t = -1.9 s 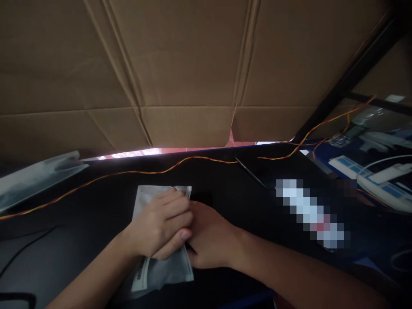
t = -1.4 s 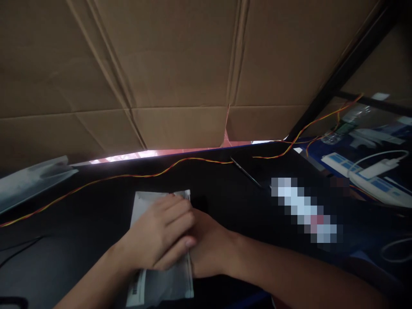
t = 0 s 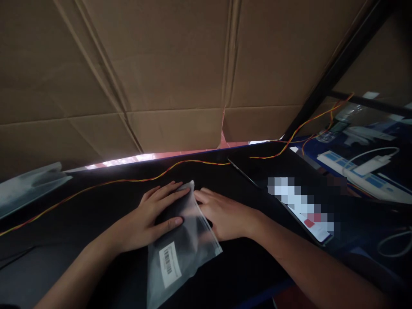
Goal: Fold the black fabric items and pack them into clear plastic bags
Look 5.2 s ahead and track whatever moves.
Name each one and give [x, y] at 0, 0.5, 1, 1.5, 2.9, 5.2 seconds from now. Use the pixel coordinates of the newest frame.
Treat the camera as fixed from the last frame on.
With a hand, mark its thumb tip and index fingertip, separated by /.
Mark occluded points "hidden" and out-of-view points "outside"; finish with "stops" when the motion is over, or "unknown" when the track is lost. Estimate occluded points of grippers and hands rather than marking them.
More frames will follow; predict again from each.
frosted plastic zip bag with barcode label: [178, 243] [169, 252] [169, 245] [161, 252] [173, 260] [45, 265]
black fabric item: [188, 230] [184, 237] [179, 235] [175, 239] [192, 250] hidden
left hand: [181, 219]/[190, 189] [176, 229]/[186, 196] [173, 209]/[180, 184] [174, 207]/[184, 189] [181, 202]/[187, 200] [161, 275]/[174, 240]
right hand: [193, 247]/[185, 223] [191, 239]/[193, 239] [192, 208]/[194, 207] [181, 240]/[178, 228] [181, 211]/[187, 210] [195, 201]/[202, 209]

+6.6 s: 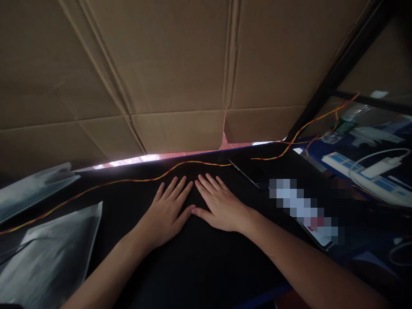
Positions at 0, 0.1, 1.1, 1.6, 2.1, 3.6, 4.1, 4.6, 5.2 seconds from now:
frosted plastic zip bag with barcode label: [55, 257] [55, 257] [136, 244] [164, 239] [161, 229] [167, 207] [175, 208] [176, 202] [175, 195]

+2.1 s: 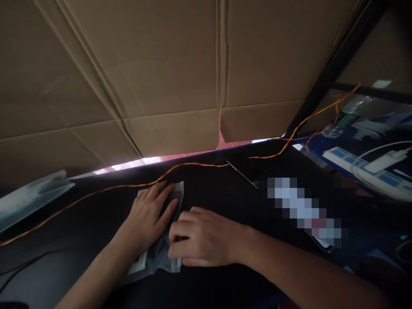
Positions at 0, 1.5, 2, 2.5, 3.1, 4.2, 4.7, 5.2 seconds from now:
frosted plastic zip bag with barcode label: [156, 236] [159, 216] [166, 216] [166, 210] [166, 203] [157, 207] [158, 219] [158, 230]
black fabric item: hidden hidden hidden hidden hidden hidden [192, 219] [210, 206]
right hand: [178, 260]/[176, 255] [183, 218]/[175, 221] [182, 217]/[181, 222] [181, 212]/[179, 213] [179, 222]/[181, 223] [173, 231]/[176, 226] [190, 207]/[191, 210] [207, 186]/[205, 186]

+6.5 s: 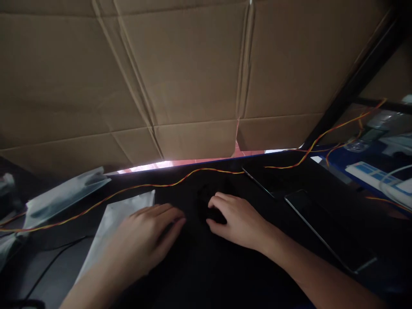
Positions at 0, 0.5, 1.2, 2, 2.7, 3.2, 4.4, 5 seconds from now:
black fabric item: [203, 213] [207, 213] [200, 216] [202, 231] [199, 220] [203, 235] [203, 238] [202, 239]
left hand: [179, 219]/[181, 218] [184, 218]/[203, 205] [170, 218]/[179, 225] [171, 274]/[183, 219] [180, 214]/[183, 212] [195, 242]/[195, 226] [171, 197]/[179, 186] [166, 202]/[173, 202]
right hand: [209, 221]/[210, 213] [240, 184]/[231, 169] [227, 205]/[228, 205] [240, 262]/[239, 258] [221, 200]/[221, 200] [215, 230]/[212, 228] [230, 190]/[214, 182] [231, 194]/[221, 193]

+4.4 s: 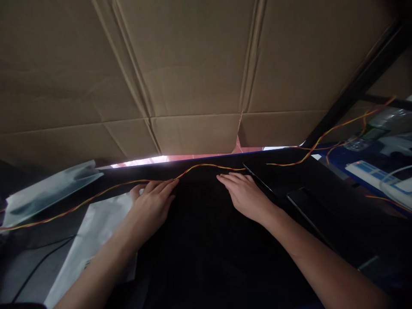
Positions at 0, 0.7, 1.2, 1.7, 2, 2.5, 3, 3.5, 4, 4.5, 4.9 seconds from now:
black fabric item: [203, 236] [203, 237] [207, 243] [203, 225] [211, 221] [215, 222] [219, 222] [216, 223] [216, 223] [215, 225] [206, 230]
left hand: [170, 193]/[178, 182] [164, 198]/[171, 199] unknown
right hand: [232, 186]/[215, 178] [234, 191]/[223, 189] [260, 280]/[250, 254] [244, 216]/[243, 220] [247, 200]/[254, 194] [265, 222]/[262, 200] unknown

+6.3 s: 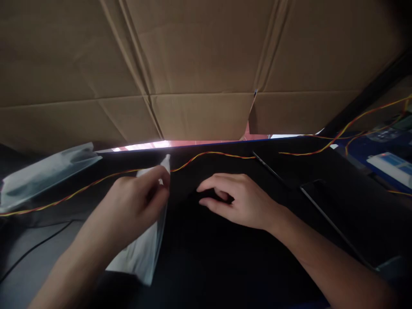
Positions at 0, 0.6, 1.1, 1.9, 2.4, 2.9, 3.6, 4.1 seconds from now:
frosted plastic zip bag with barcode label: [142, 232] [166, 229] [155, 229] [150, 231] [158, 243] [166, 224] [159, 238] [179, 237]
black fabric item: [193, 206] [209, 208] [211, 205] [206, 219] [190, 210] [187, 215] [192, 222] [204, 221]
left hand: [161, 191]/[168, 187] [171, 196]/[159, 225] unknown
right hand: [200, 204]/[196, 198] [195, 214]/[187, 225] [199, 227]/[195, 226] [212, 243]/[197, 211] [197, 225]/[188, 200] [186, 241]/[183, 211] [197, 248]/[190, 239] [187, 245]/[180, 227]

